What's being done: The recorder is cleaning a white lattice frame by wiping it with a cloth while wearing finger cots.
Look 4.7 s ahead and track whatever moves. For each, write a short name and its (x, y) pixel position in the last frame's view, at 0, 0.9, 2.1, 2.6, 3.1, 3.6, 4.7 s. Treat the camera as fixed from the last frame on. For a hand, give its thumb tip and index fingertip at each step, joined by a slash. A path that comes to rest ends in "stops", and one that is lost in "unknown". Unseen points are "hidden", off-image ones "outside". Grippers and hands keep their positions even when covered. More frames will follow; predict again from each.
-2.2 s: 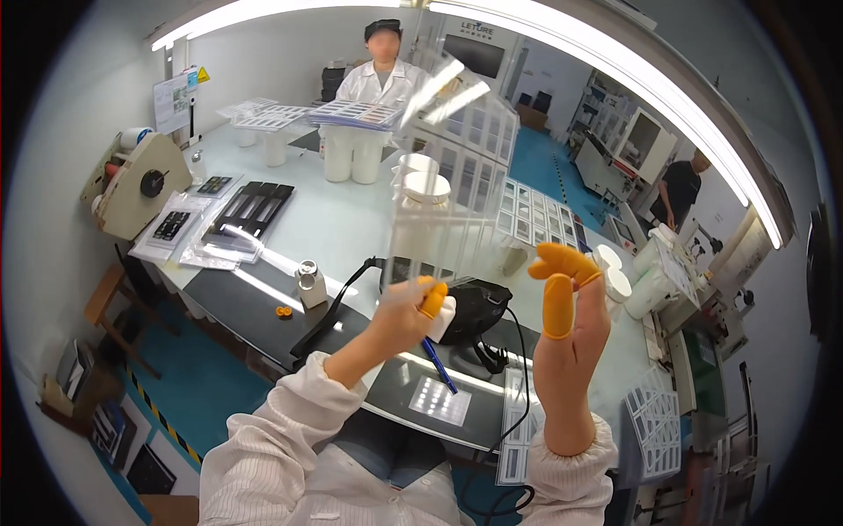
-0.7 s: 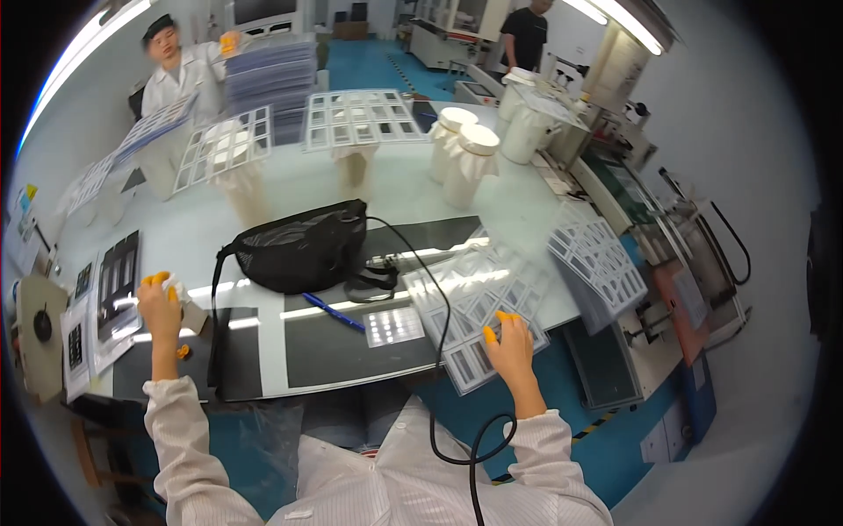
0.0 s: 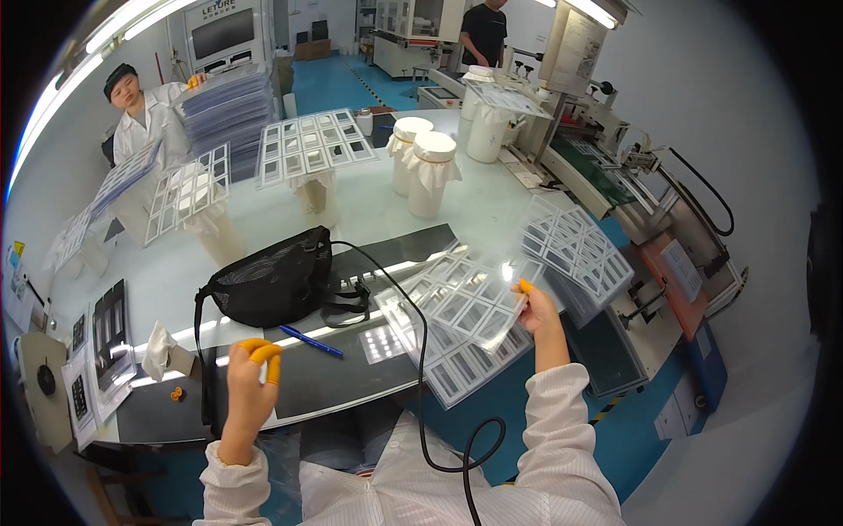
clear sheet with white lattice frames: (458, 297) (529, 232) (281, 451) (282, 441) (275, 446) (246, 375) (222, 311)
transparent protective film: hidden hidden hidden (273, 433) (269, 481) (277, 494) hidden
left hand: (274, 364)/(275, 351) (394, 438)/(413, 415) (260, 382)/(242, 372) (274, 401)/(261, 390) (326, 493)/(321, 500) (277, 516)/(275, 518) (175, 417)/(177, 397)
right hand: (522, 283)/(514, 289) (564, 306)/(551, 298) (311, 414)/(308, 416) (316, 399)/(315, 401) (302, 396)/(301, 398) (283, 288)/(278, 297) (340, 225)/(348, 203)

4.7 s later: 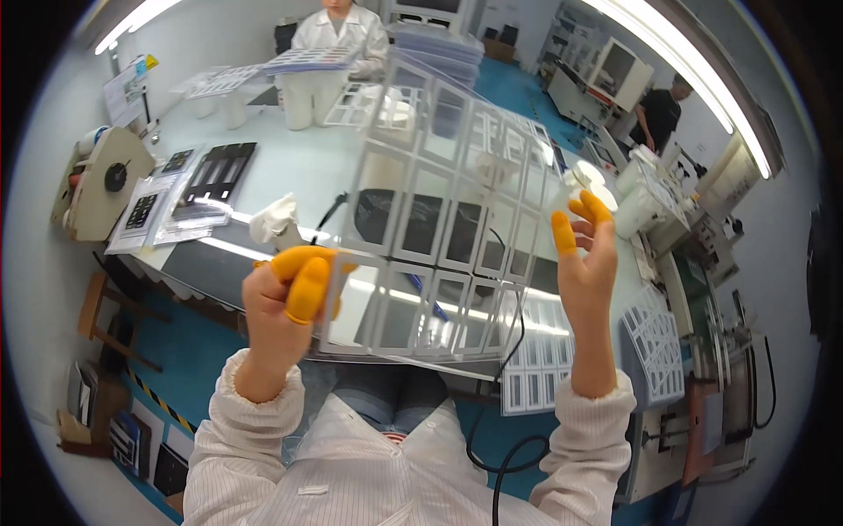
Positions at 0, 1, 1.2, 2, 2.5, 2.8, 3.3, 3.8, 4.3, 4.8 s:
clear sheet with white lattice frames: (445, 217) (430, 271) (430, 271) (404, 230) (589, 31) outside outside (492, 29) (475, 59) (484, 47)
white wiping cloth: (273, 218) (273, 218) (273, 218) (273, 218) (273, 218) (273, 218) (273, 218) (283, 212) (291, 206) (278, 219)
transparent protective film: hidden hidden hidden (387, 292) (276, 385) hidden hidden hidden hidden hidden
left hand: (324, 276)/(330, 260) (431, 173)/(423, 117) (427, 180)/(470, 137) (413, 293)/(390, 291) (252, 400)/(259, 408) (266, 400)/(269, 405) (291, 436)/(290, 438) (276, 228)/(276, 221) (276, 188)/(276, 191) (269, 214)/(268, 207)
right hand: (565, 216)/(570, 204) (528, 259)/(547, 261) (518, 265)/(539, 265) (543, 192)/(552, 193) (760, 97)/(751, 74) unknown

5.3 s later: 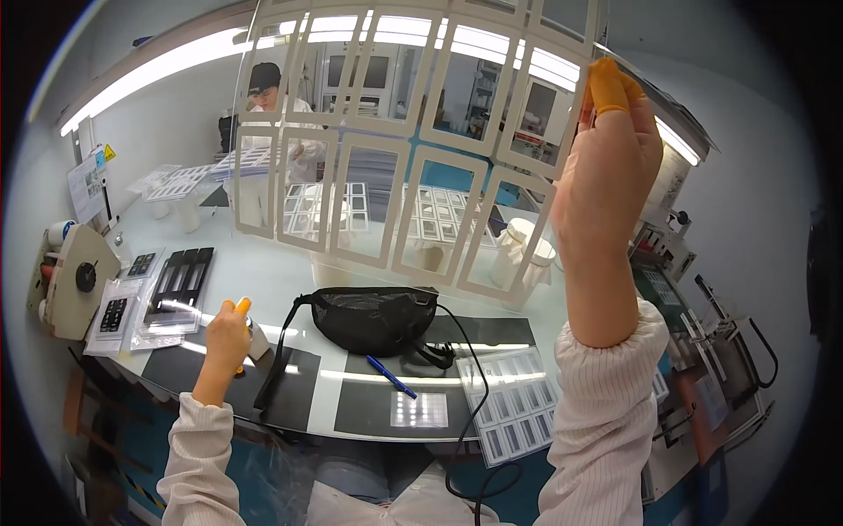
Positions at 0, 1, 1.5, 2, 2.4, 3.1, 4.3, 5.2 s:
clear sheet with white lattice frames: (406, 112) (341, 120) (371, 123) (422, 131) (496, 131) (507, 199) (475, 281) (335, 206)
white wiping cloth: (246, 323) (450, 377) (439, 393) (395, 378) (369, 366) (314, 320) (308, 343) (337, 292)
left hand: (244, 321)/(248, 308) (420, 367)/(452, 330) (421, 377)/(441, 358) (386, 351)/(407, 329) (356, 341)/(373, 317) (301, 319)/(321, 279) (340, 344)/(328, 338) (334, 263)/(343, 271)
right hand: (599, 107)/(594, 73) (580, 94)/(563, 92) (599, 114)/(591, 95) (634, 143)/(626, 123) (676, 166)/(664, 157) (675, 217)/(664, 207) (608, 295)/(612, 284) (473, 307)/(474, 299)

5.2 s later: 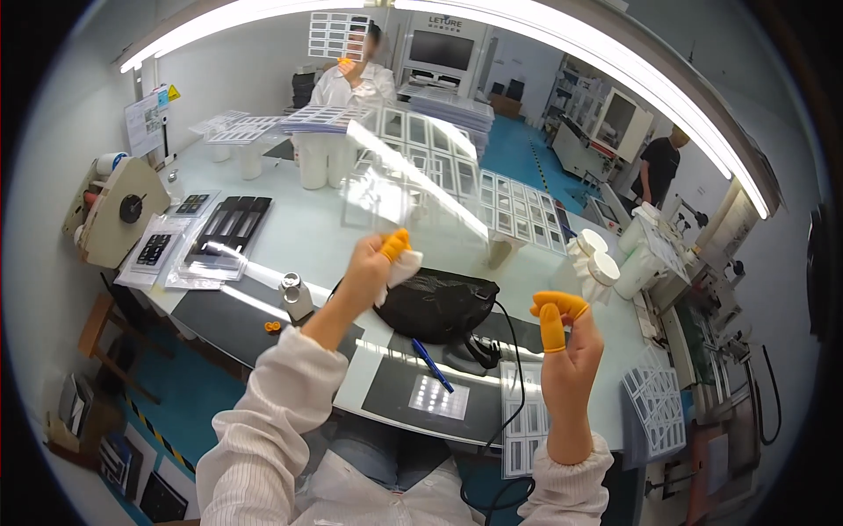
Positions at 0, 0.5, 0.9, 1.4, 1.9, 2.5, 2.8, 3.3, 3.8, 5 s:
clear sheet with white lattice frames: (415, 178) (402, 177) (403, 180) (403, 182) (393, 183) stops
clear sheet with white lattice frames: (656, 408) (656, 408) (664, 402) (663, 403) (564, 320) (430, 367) (418, 376) (390, 418) (383, 417) (393, 371)
white wiping cloth: (400, 270) (371, 215) (359, 228) (367, 230) (312, 258) (283, 304) (269, 326) stops
left hand: (401, 238)/(408, 248) (377, 190)/(372, 208) (368, 199)/(358, 217) (376, 201)/(371, 223) (313, 241)/(309, 246) (309, 276)/(313, 269) (442, 322)/(451, 299) (429, 352)/(428, 338) (414, 363)/(413, 348) (248, 340)/(254, 323)
right hand: (545, 318)/(546, 309) (569, 450)/(570, 444) (627, 405)/(644, 399) (661, 404)/(665, 401) (653, 345)/(645, 332) (508, 375)/(493, 367) (481, 401)/(466, 390) (441, 429)/(431, 419) (433, 430)/(424, 419) (448, 393)/(459, 368)

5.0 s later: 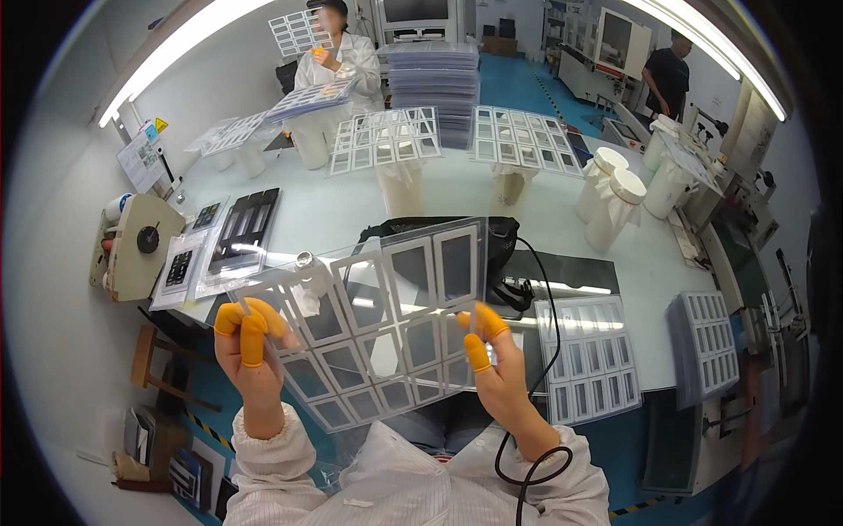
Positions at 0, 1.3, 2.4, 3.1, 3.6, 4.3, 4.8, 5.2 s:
clear sheet with white lattice frames: (371, 329) (403, 391) (351, 347) (437, 228) (458, 257) (446, 206) (459, 251) (396, 321)
transparent protective film: hidden (398, 376) (325, 436) (342, 419) hidden hidden hidden hidden
left hand: (247, 325)/(252, 308) (418, 320)/(415, 311) (333, 472)/(325, 469) (338, 430)/(343, 426) (319, 307)/(347, 296) (410, 334)/(398, 309) (455, 327)/(428, 297) (369, 237)/(343, 206)
right hand: (468, 344)/(479, 316) (458, 402)/(456, 392) (419, 307)/(412, 304) (576, 165)/(554, 162) (612, 197)/(593, 196) (460, 209)/(493, 179) (537, 241)/(549, 242) (512, 311)/(518, 307)

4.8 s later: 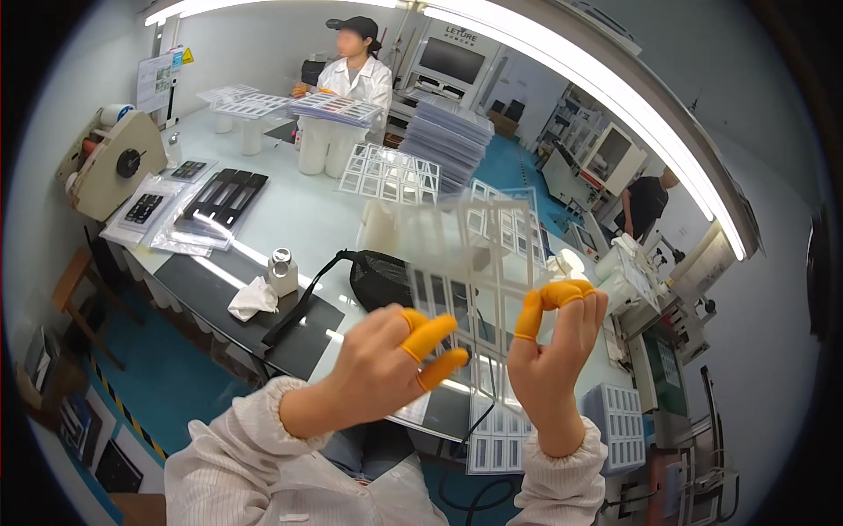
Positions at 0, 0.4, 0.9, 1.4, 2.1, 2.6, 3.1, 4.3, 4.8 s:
clear sheet with white lattice frames: (474, 296) (421, 334) (426, 347) (424, 317) (588, 132) (597, 113) (599, 117) (575, 200) (549, 266)
transparent protective film: hidden hidden (425, 334) (424, 333) (256, 421) hidden hidden hidden hidden
left hand: (453, 353)/(447, 323) (433, 262)/(439, 233) (442, 271)/(454, 259) (457, 325)/(440, 319) (241, 429)/(244, 442) (256, 429)/(254, 439) (261, 452)/(257, 458) (378, 328)/(381, 310) (375, 355)/(372, 357)
right hand: (532, 305)/(543, 308) (500, 351)/(511, 347) (494, 358)/(509, 355) (528, 313)/(527, 310) (741, 193)/(745, 169) (761, 190)/(769, 160) (774, 195)/(770, 171) (717, 271)/(711, 260) (668, 331)/(672, 317)

